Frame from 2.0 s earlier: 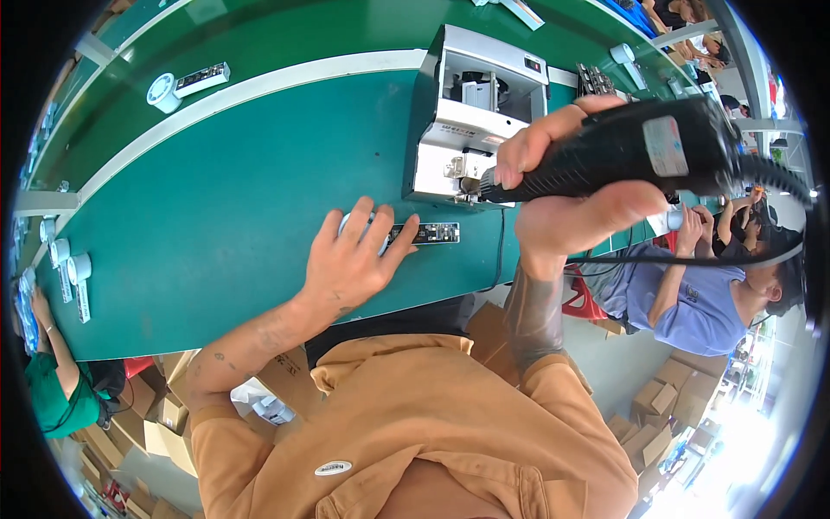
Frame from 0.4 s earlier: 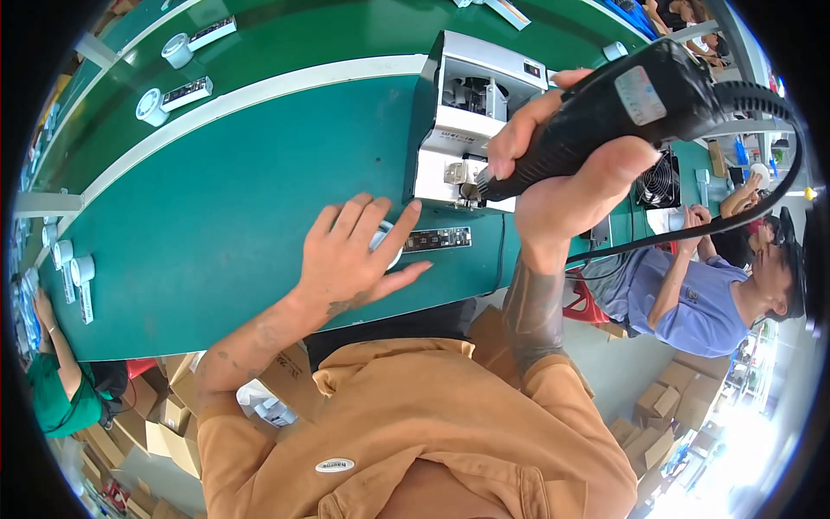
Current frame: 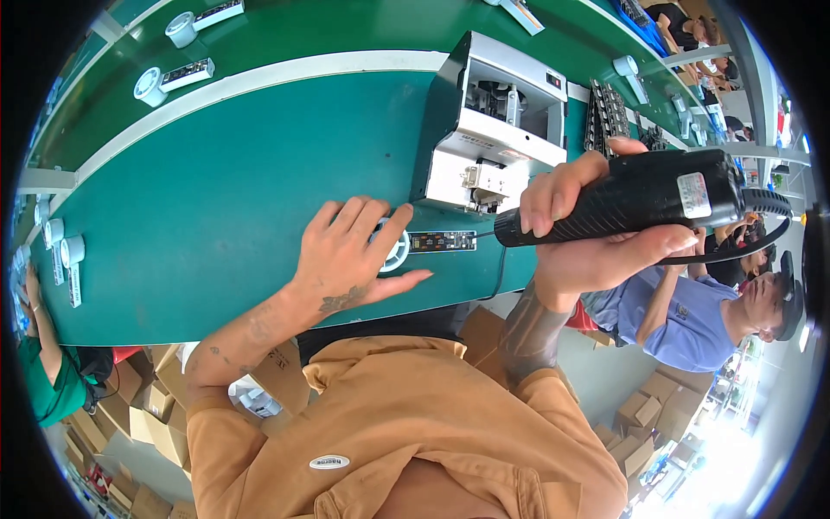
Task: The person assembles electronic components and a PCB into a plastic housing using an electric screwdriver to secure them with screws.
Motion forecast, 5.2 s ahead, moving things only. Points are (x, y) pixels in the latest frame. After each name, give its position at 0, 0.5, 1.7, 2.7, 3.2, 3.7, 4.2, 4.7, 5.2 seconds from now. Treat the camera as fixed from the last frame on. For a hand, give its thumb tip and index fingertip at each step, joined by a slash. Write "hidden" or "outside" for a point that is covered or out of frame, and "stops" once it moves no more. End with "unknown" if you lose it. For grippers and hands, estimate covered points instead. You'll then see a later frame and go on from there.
black electric screwdriver: (620, 197) (665, 202) (551, 196) (597, 158) (555, 206) (539, 214) (558, 197) (550, 139) (517, 135)
light blue fan housing with circuit board: (420, 243) (418, 242) (420, 237) (422, 228) (422, 227) (421, 226) (426, 219) (393, 175) (474, 23)
left hand: (414, 270)/(402, 215) (407, 259)/(401, 215) (412, 247)/(410, 211) (408, 239)/(396, 219) (412, 236)/(404, 212) (414, 234)/(410, 203) (415, 232)/(414, 200) (341, 199)/(335, 169) (315, 56)/(307, 32)
right hand: (694, 258)/(614, 126) (707, 300)/(682, 149) (601, 254)/(512, 126) (662, 211)/(590, 100) (624, 275)/(557, 141) (589, 261)/(507, 151) (616, 238)/(550, 163) (578, 120)/(554, 108) (546, 111)/(514, 109)

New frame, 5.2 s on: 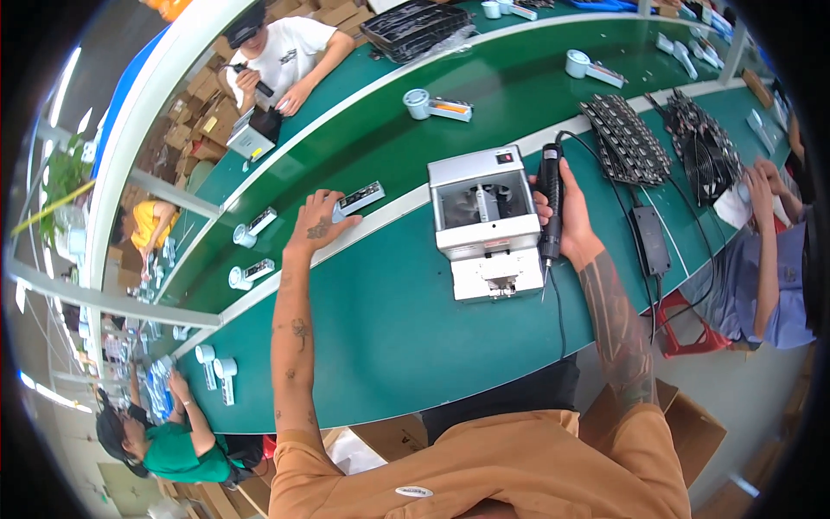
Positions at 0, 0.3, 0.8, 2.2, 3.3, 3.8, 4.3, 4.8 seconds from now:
black electric screwdriver: (550, 205) (544, 202) (539, 197) (544, 198) (545, 194) (592, 194) (511, 240) (538, 258)
light blue fan housing with circuit board: (350, 204) (310, 231) stops
light blue fan housing with circuit board: (434, 106) (434, 106) (435, 111) (425, 114) (411, 125) (458, 349) (468, 330) (469, 332)
left hand: (355, 216)/(341, 198) (402, 151)/(392, 125) (427, 112)/(437, 106) (414, 120)/(422, 109) (404, 138)/(404, 121) (454, 357)/(461, 337) (479, 345)/(477, 326) (480, 342)/(480, 327)
right hand: (564, 161)/(534, 180) (562, 159)/(527, 179) (555, 157)/(520, 179) (561, 156)/(527, 178) (559, 153)/(524, 174) (624, 139)/(583, 173) (480, 302)/(477, 210) (549, 296)/(507, 218)

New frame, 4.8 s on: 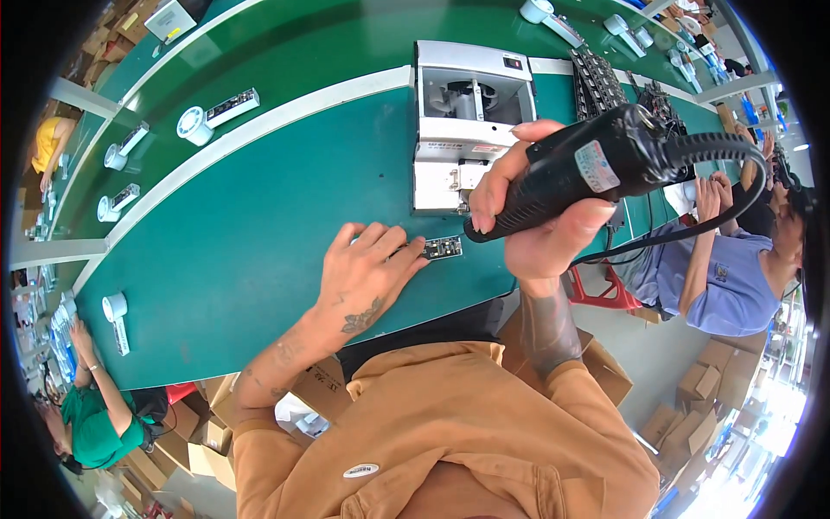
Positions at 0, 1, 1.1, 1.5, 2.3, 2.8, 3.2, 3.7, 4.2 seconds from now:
black electric screwdriver: (571, 173) (644, 197) (588, 125) (603, 203) (663, 197) (575, 108) (570, 162) (556, 174) (575, 181)
light blue fan housing with circuit board: (412, 250) (424, 245) (424, 243) (431, 244) (436, 237) (427, 223) (425, 215) (427, 212) (426, 207)
left hand: (417, 263)/(420, 245) (429, 258)/(431, 240) (429, 258)/(431, 240) (435, 259)/(435, 239) (440, 252)/(442, 232) (430, 236)/(431, 218) (428, 228)/(427, 209) (431, 225)/(430, 206) (430, 218)/(430, 201)
right hand: (614, 217)/(514, 122) (717, 289)/(642, 107) (655, 190)/(550, 76) (662, 253)/(568, 146) (706, 279)/(682, 129) (606, 130)/(538, 61) (635, 212)/(560, 106) (600, 222)/(542, 136) (634, 226)/(566, 141)

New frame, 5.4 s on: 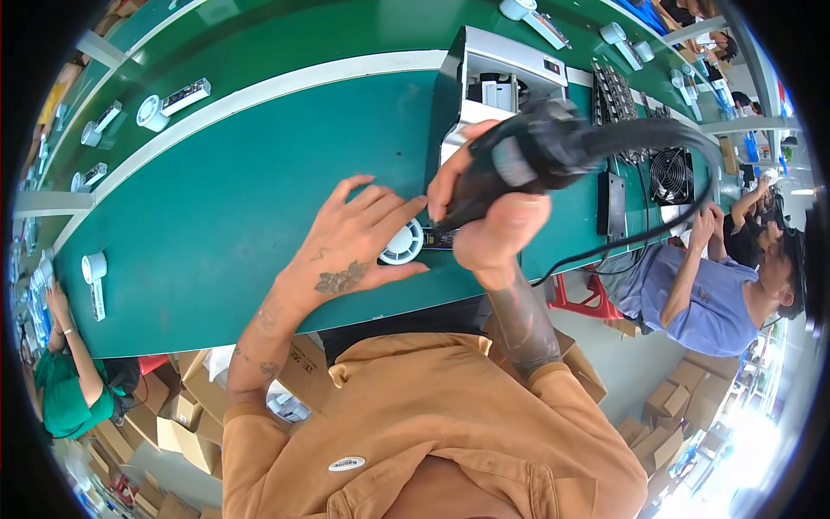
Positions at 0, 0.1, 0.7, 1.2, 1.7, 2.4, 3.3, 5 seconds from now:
black electric screwdriver: (506, 166) (515, 184) (692, 262) (629, 134) (593, 184) (584, 177) (630, 212) (664, 237)
light blue fan housing with circuit board: (425, 240) (427, 244) (438, 235) (443, 236) (444, 231) (450, 228) (463, 231) (467, 218)
left hand: (419, 266)/(421, 209) (418, 267)/(424, 208) (425, 254)/(431, 197) (425, 253)/(434, 198) (431, 248)/(439, 193) (437, 247)/(444, 192) (448, 247)/(457, 197) (459, 234)/(474, 185)
right hand: (538, 218)/(466, 126) (547, 222)/(475, 134) (726, 378)/(727, 218) (699, 180)/(600, 79) (672, 243)/(574, 103) (652, 234)/(547, 111) (686, 269)/(609, 142) (690, 323)/(727, 216)

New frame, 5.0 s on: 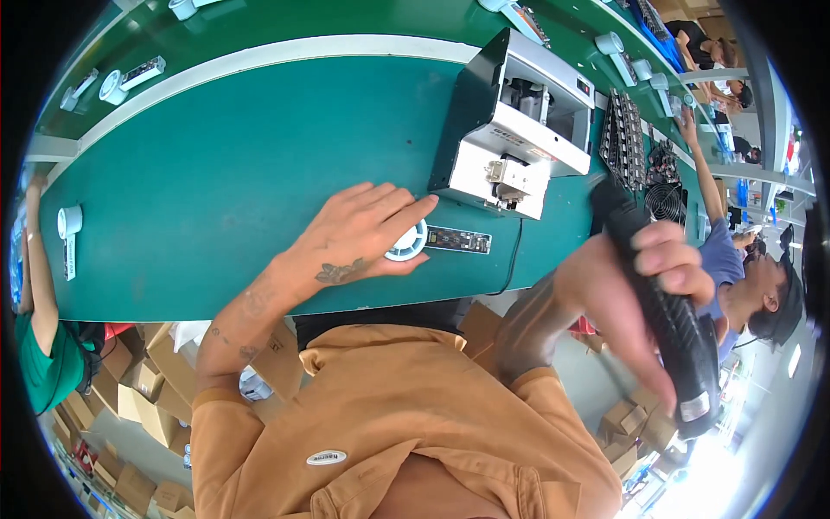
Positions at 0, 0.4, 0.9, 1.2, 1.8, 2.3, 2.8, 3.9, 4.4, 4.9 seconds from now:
black electric screwdriver: (659, 305) (679, 245) (614, 235) (582, 228) (585, 235) (579, 263) (587, 212) (555, 197) (563, 198) (562, 198)
light blue fan housing with circuit board: (433, 237) (444, 228) (429, 221) (433, 218) (446, 218) (459, 223) (378, 151) outside stops
light blue fan housing with circuit board: (512, 12) (512, 12) (512, 12) (512, 12) (512, 12) (512, 12) (512, 12) (491, 6) (485, 11) (482, 13)
left hand: (422, 254)/(446, 201) (415, 245)/(438, 194) (409, 242)/(432, 190) (411, 240)/(435, 187) (423, 239)/(445, 188) (436, 241)/(454, 196) (330, 183)/(334, 141) (473, 14)/(494, 9) (485, 7)/(481, 9) (475, 16)/(484, 11)
right hand: (665, 405)/(738, 299) (744, 356)/(747, 195) (682, 308)/(644, 156) (646, 306)/(599, 138) (634, 318)/(592, 163) (603, 344)/(573, 201) (638, 213)/(606, 178) (601, 189)/(564, 170) stops

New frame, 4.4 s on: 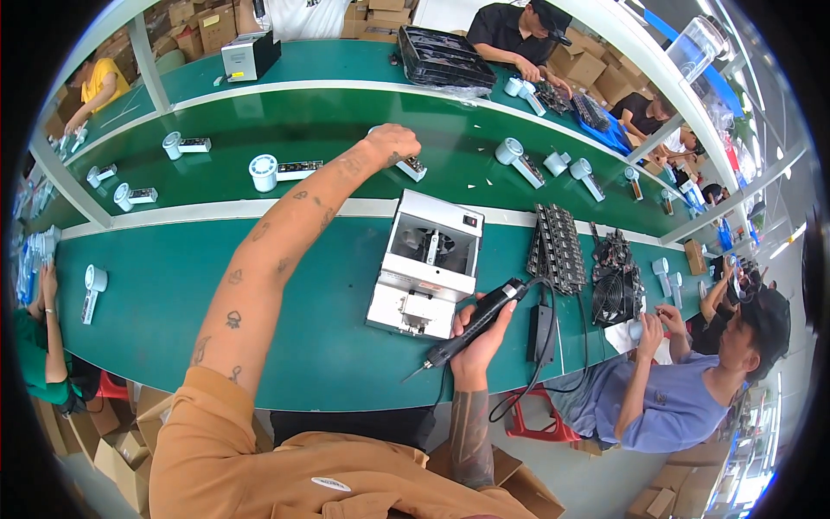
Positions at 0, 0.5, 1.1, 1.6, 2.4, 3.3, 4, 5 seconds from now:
black electric screwdriver: (476, 324) (475, 324) (477, 323) (479, 321) (479, 321) (472, 319) (526, 355) (480, 333)
light blue fan housing with circuit board: (401, 158) (398, 160) (394, 156) (390, 153) (377, 147) (351, 146) (341, 343) (351, 345)
left hand: (402, 154)/(400, 156) (396, 164)/(403, 157) (391, 165)/(397, 156) (391, 156)/(395, 151) (378, 151)/(396, 146) (374, 156)/(382, 132) (362, 357)/(387, 336) (371, 362)/(390, 337)
right hand: (519, 305)/(479, 297) (518, 305)/(478, 297) (519, 304)/(479, 297) (520, 303)/(480, 296) (521, 303)/(481, 295) (518, 300)/(479, 291) (609, 382)/(559, 300) (536, 370)/(492, 280)

